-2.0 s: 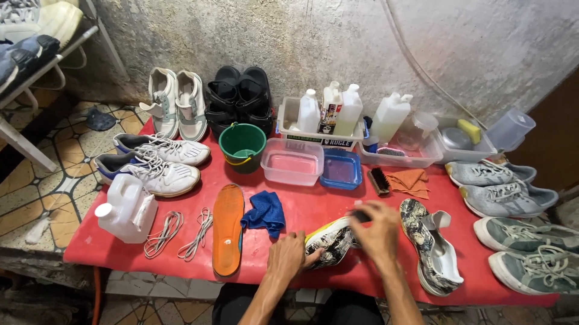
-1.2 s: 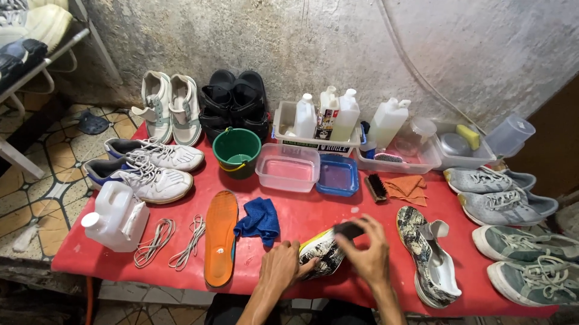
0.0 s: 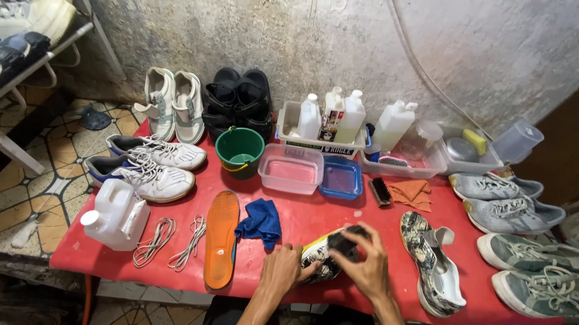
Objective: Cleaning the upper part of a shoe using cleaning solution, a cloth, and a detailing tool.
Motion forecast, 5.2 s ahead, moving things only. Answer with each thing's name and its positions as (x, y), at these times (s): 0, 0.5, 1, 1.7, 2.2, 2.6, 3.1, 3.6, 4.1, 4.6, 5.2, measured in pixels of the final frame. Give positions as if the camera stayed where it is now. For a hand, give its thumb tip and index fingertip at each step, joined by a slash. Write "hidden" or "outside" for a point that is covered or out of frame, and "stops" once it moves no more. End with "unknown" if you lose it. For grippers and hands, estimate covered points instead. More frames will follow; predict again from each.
black scrubbing brush: (346, 239) (346, 238) (357, 232) (355, 224) (333, 224) (330, 234) (328, 235) (327, 235) (330, 238) (360, 231) (355, 230)
right hand: (331, 256)/(344, 233) (329, 252)/(341, 231) (340, 244)/(350, 227) (342, 228)/(355, 214) (321, 239)/(329, 219) (314, 249)/(321, 227) (312, 249)/(321, 229) (310, 251)/(317, 230) (314, 254)/(322, 234) (343, 244)/(350, 225) (339, 244)/(349, 225)

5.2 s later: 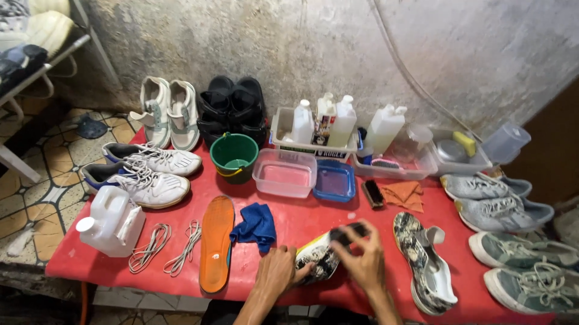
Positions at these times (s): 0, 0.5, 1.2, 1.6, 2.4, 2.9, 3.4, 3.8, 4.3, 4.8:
black scrubbing brush: (348, 233) (334, 239) (348, 231) (378, 251) (370, 269) (378, 264) (374, 271) (364, 272) (357, 264) (352, 217)
left hand: (313, 264)/(291, 257) (313, 265)/(290, 256) (313, 264)/(290, 256) (313, 263)/(290, 260) (312, 258)/(288, 262) (311, 256)/(286, 263) (310, 257)/(287, 249) (312, 259)/(288, 251) (312, 257)/(290, 250) (312, 249)/(291, 247)
right hand: (333, 246)/(342, 228) (322, 253)/(325, 235) (333, 239)/(344, 223) (401, 260)/(382, 249) (393, 274)/(372, 263) (402, 271)/(381, 255) (385, 279)/(378, 258) (372, 282)/(367, 262) (357, 272)/(365, 253) (349, 221)/(356, 207)

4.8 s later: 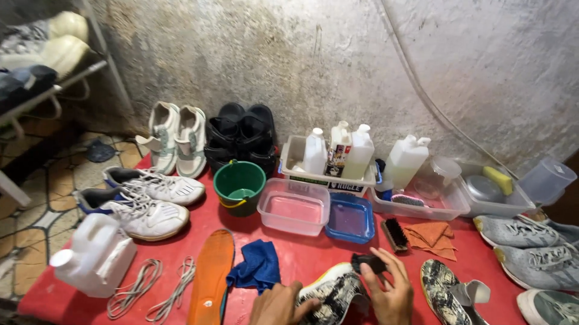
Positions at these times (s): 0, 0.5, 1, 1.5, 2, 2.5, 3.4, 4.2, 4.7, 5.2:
black-and-white patterned shoe with yellow sole: (326, 297) (323, 291) (317, 297) (319, 297) (317, 295) (315, 298) (320, 293) (320, 293) (319, 292) (314, 292)
black scrubbing brush: (369, 263) (363, 262) (350, 261) (361, 263) (354, 264) (344, 270) (359, 261) (363, 259) (361, 259) (342, 266)
right hand: (365, 267)/(373, 250) (357, 267)/(368, 250) (334, 277)/(351, 254) (344, 271)/(362, 252) (338, 276)/(355, 252) (328, 287)/(342, 257) (339, 270)/(360, 250) (340, 270)/(363, 247) (343, 268)/(362, 248) (328, 285)/(340, 256)

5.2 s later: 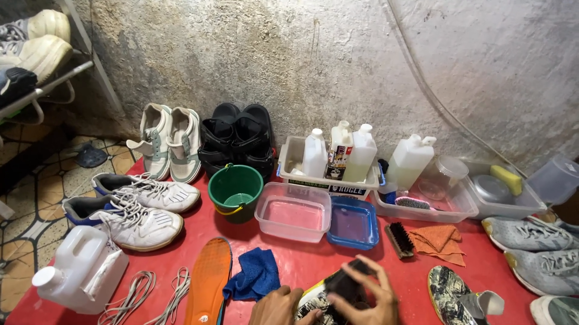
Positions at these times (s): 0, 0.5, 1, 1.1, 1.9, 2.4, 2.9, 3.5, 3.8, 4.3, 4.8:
black-and-white patterned shoe with yellow sole: (317, 305) (312, 306) (323, 303) (322, 304) (317, 306) (312, 305) (306, 310) (307, 309) (299, 313) stops
black scrubbing brush: (346, 278) (338, 280) (363, 271) (358, 270) (349, 274) (340, 278) (330, 285) (334, 283) (322, 288) (326, 288) (327, 286)
left hand: (321, 312)/(296, 302) (321, 312)/(297, 301) (323, 312)/(300, 301) (322, 313)/(300, 299) (322, 314)/(298, 300) (321, 314)/(299, 300) (321, 315)/(297, 300) (314, 315)/(296, 304) (304, 315)/(300, 305) (307, 314)/(303, 298) (310, 312)/(301, 307)
right hand: (331, 299)/(344, 267) (320, 300)/(333, 268) (344, 282)/(363, 262) (345, 283)/(361, 259) (329, 288)/(344, 261) (319, 297)/(331, 266) (311, 305)/(321, 272) (315, 302)/(329, 269) (303, 307)/(314, 273) (308, 308)/(317, 274) (307, 301)/(318, 272)

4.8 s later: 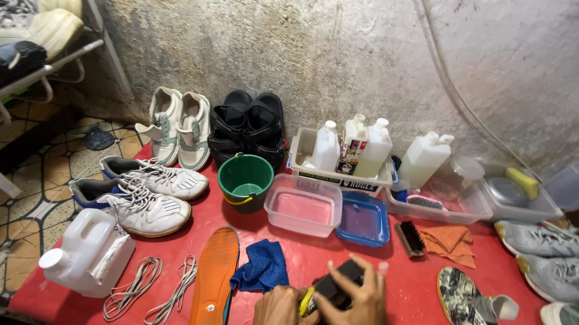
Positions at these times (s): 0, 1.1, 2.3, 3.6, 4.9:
black-and-white patterned shoe with yellow sole: (309, 304) (315, 313) (325, 304) (325, 301) (327, 298)
black scrubbing brush: (337, 281) (341, 279) (367, 264) stops
left hand: (318, 306)/(309, 300) (321, 315)/(312, 290) (326, 320)/(327, 281) (311, 315)/(338, 293) (330, 314)/(334, 292)
right hand: (316, 295)/(328, 267) (319, 299)/(333, 272) (351, 277)/(361, 254) (353, 281)/(366, 258) (346, 279)/(359, 260)

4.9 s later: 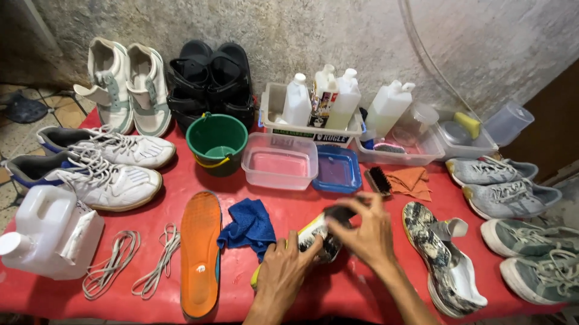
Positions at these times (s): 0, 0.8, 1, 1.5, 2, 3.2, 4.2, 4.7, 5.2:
black-and-white patterned shoe with yellow sole: (311, 242) (306, 246) (310, 244) (313, 242) (310, 243) (309, 243) (313, 244) (315, 244) (327, 236)
black scrubbing brush: (345, 210) (338, 218) (350, 212) (354, 209) (347, 212) (343, 209) (359, 213) (388, 254) (388, 259)
left hand: (315, 255)/(317, 236) (305, 256)/(320, 235) (309, 254)/(315, 234) (315, 255)/(316, 238) (301, 257)/(317, 238) (298, 260)/(319, 242) (298, 258)/(319, 241) (302, 258)/(320, 242) (304, 262)/(304, 247)
right hand: (328, 222)/(337, 205) (324, 235)/(332, 212) (330, 226)/(342, 207) (336, 223)/(348, 204) (329, 231)/(338, 206) (325, 218)/(337, 201) (348, 226)/(358, 208) (375, 268)/(394, 250) (239, 247)/(241, 211)

